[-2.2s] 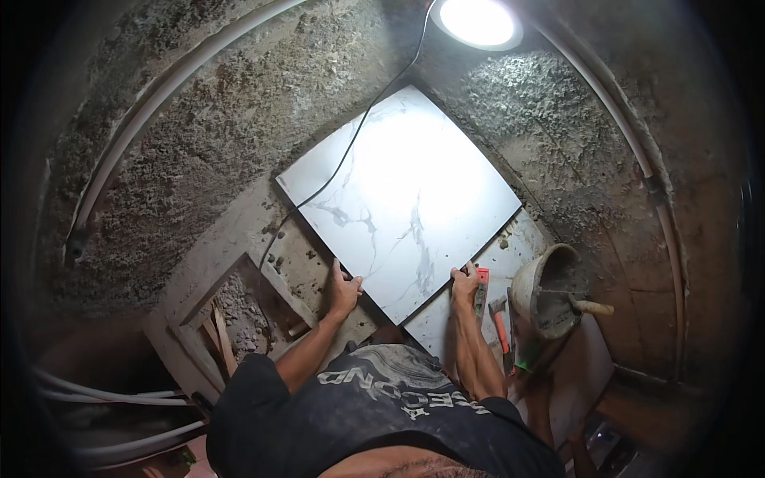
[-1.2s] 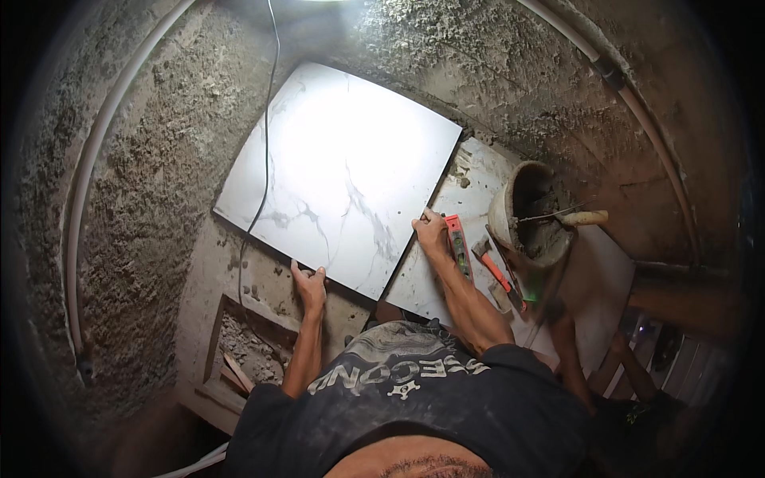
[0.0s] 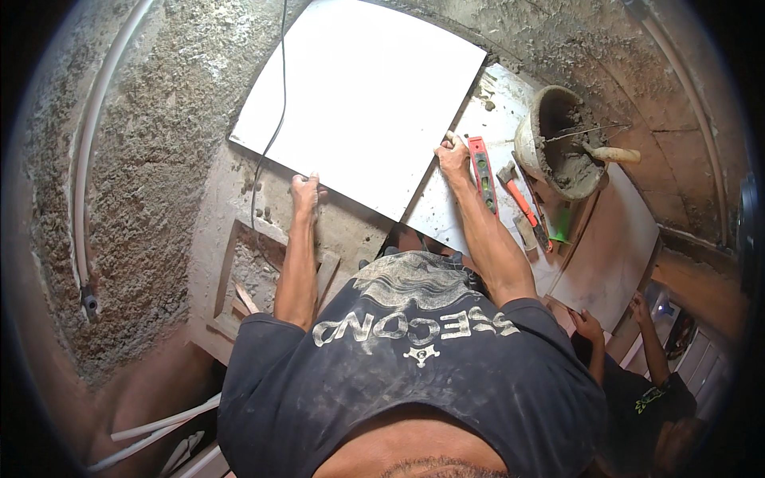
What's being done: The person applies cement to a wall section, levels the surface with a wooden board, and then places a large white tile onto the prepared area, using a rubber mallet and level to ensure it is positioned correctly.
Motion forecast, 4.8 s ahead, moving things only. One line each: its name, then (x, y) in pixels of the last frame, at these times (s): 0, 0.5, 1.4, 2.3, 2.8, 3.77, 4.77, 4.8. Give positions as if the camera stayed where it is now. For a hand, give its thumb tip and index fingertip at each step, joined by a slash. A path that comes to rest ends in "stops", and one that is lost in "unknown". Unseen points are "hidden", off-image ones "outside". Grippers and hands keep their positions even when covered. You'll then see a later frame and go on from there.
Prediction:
left hand: (315, 171)/(312, 177) (317, 169)/(312, 173) (312, 173)/(310, 177) (422, 180)/(421, 153) (421, 188)/(425, 156) (414, 188)/(420, 155) (422, 174)/(419, 153) (422, 174)/(419, 154)
right hand: (435, 149)/(446, 134) (430, 153)/(447, 136) (429, 153)/(437, 142) (486, 216)/(486, 203) (461, 110)/(475, 100) (459, 103)/(463, 94) (476, 109)/(474, 101) (474, 125)/(470, 116)

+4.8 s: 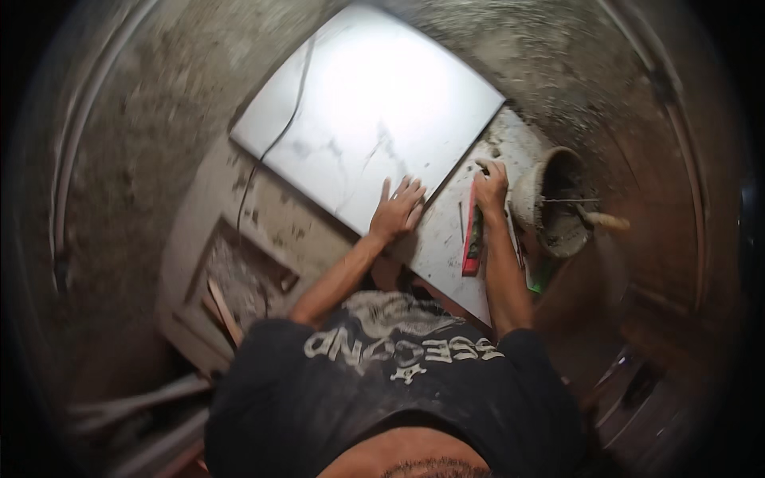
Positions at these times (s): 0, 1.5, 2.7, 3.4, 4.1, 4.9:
rubber mallet with wooden handle: (574, 272) (574, 272) (581, 253) (560, 299) (404, 148) (347, 128)
left hand: (420, 208)/(422, 188) (346, 307)/(325, 294) (314, 302)/(285, 291) (340, 286)/(320, 274) (354, 197)/(341, 200) (360, 194)/(347, 189)
right hand: (481, 172)/(480, 161) (490, 289)/(484, 279) (558, 279)/(567, 273) (538, 325)/(544, 312) (417, 183)/(428, 175) (370, 160)/(382, 157)

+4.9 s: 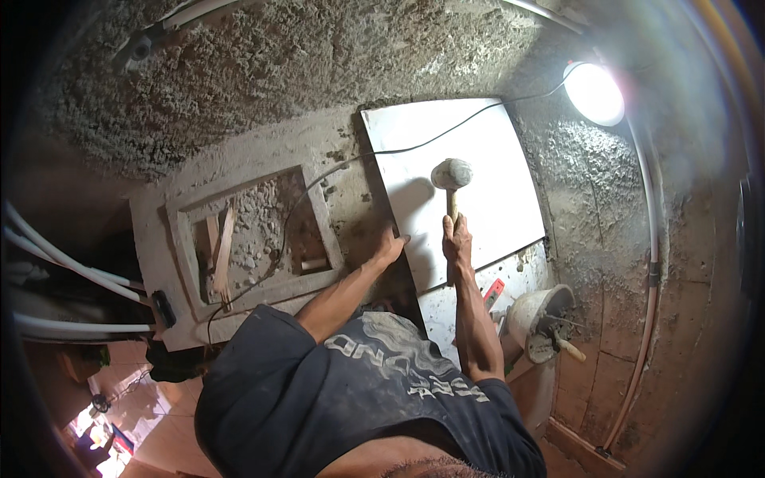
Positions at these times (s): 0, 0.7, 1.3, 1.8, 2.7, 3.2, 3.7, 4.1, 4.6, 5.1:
rubber mallet with wooden handle: (452, 184) (459, 227) (497, 304) (459, 321) (453, 323) stops
red spirit level: (490, 299) (490, 299) (490, 299) (490, 299) (490, 299) (490, 299) (490, 299) (488, 306) (495, 258) (481, 241)
left hand: (407, 235)/(395, 224) (399, 188)/(382, 166) (387, 182)/(375, 164) (380, 181)/(365, 163) (375, 173)/(366, 168) (374, 177)/(367, 174) stops
right hand: (449, 217)/(453, 220) (453, 263)/(453, 264) (476, 336)/(467, 339) (449, 353)/(445, 361) (462, 339)/(476, 327) (457, 345)/(469, 338) (440, 348)/(449, 344) (472, 326)/(484, 324) (481, 263)/(480, 258) (467, 243)/(465, 243)

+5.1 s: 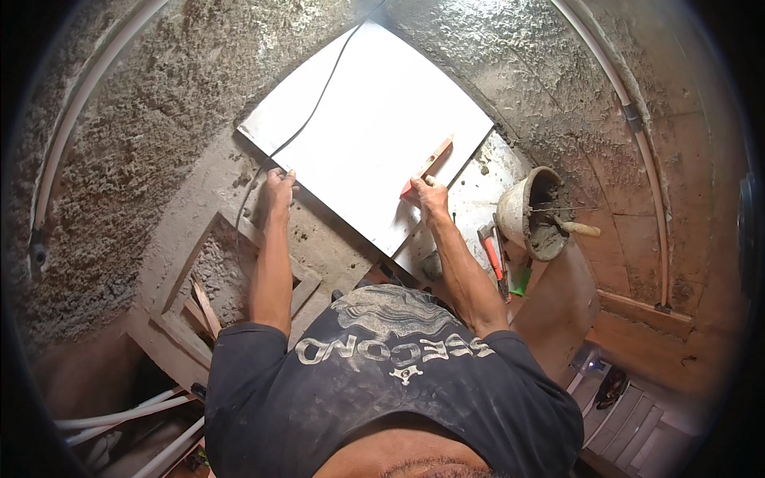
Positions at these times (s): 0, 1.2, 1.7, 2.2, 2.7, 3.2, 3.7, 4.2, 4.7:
left hand: (293, 172)/(285, 170) (282, 179)/(278, 176) (279, 180)/(275, 178) (395, 221)/(386, 205) (394, 213)/(392, 202) (392, 214)/(391, 202) (392, 213)/(392, 202) (416, 193)/(405, 177) (425, 171)/(418, 167)
right hand: (415, 178)/(415, 176) (457, 171)/(461, 160) stops

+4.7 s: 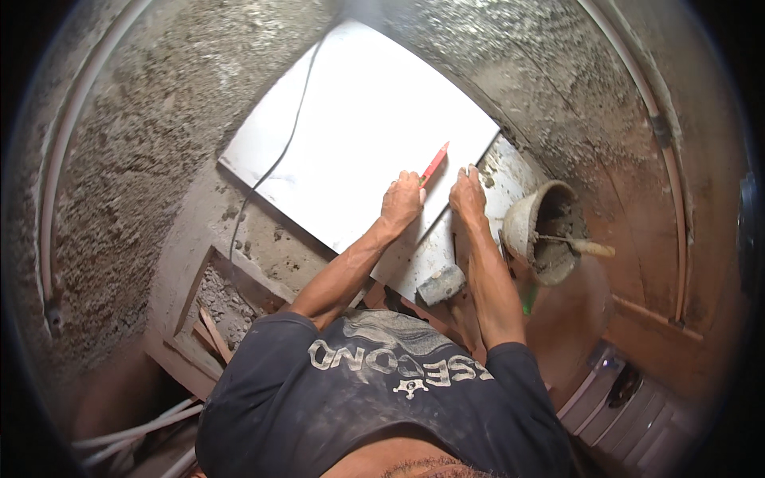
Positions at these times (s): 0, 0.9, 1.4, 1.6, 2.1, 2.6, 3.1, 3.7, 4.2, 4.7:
red spirit level: (427, 174) (327, 195) (327, 198) (327, 198) (327, 198) (327, 198) (340, 205) (537, 324) (544, 317) hidden
left hand: (421, 191)/(414, 186) (339, 200)/(327, 210) (305, 229)/(300, 228) (312, 232)/(305, 230) (315, 232)/(307, 229) (313, 221)/(306, 204) (331, 206)/(333, 199) (345, 267)/(343, 265) (352, 255)/(352, 256) (354, 252)/(363, 253)
right hand: (461, 181)/(464, 169) (464, 183)/(469, 169) (464, 185)/(469, 169) (466, 184)/(471, 170) (466, 184)/(471, 170) (463, 186)/(467, 173) (362, 234)/(377, 202) (523, 342)/(525, 343) (545, 323)/(551, 319) (429, 206)/(439, 198)

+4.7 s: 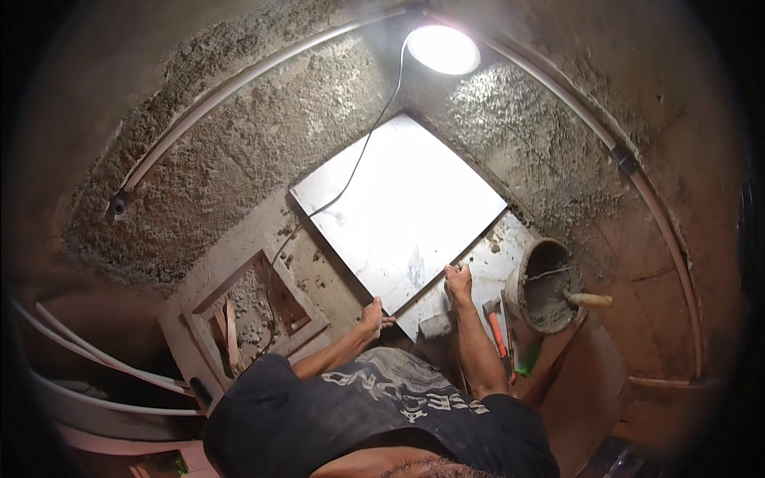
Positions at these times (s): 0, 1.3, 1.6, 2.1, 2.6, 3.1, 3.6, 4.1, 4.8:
large white marble-pattern tile: (398, 209) (387, 181) (367, 166) (354, 150) (340, 142) (329, 136) (346, 166) (347, 156) (333, 173)
rubber mallet with wooden handle: (438, 332) (438, 332) (438, 332) (438, 332) (461, 345) (579, 386) (571, 385) hidden hidden
short flat wooden board: (220, 329) hidden hidden hidden hidden hidden hidden hidden (238, 336)
left hand: (375, 297)/(383, 305) (334, 279)/(330, 259) (309, 221)/(312, 201) (275, 199)/(262, 185) (252, 180)/(239, 166) (260, 183)/(242, 164) (281, 186)/(269, 166) (314, 187)/(306, 168) (272, 190)/(271, 175)
right hand: (445, 267)/(456, 265) (408, 202)/(411, 215) (392, 184)/(397, 182) (491, 377)/(498, 368) (452, 360)/(452, 350) (565, 391)/(566, 392) (571, 387)/(576, 386) (366, 349)/(360, 340) (237, 347)/(241, 332)

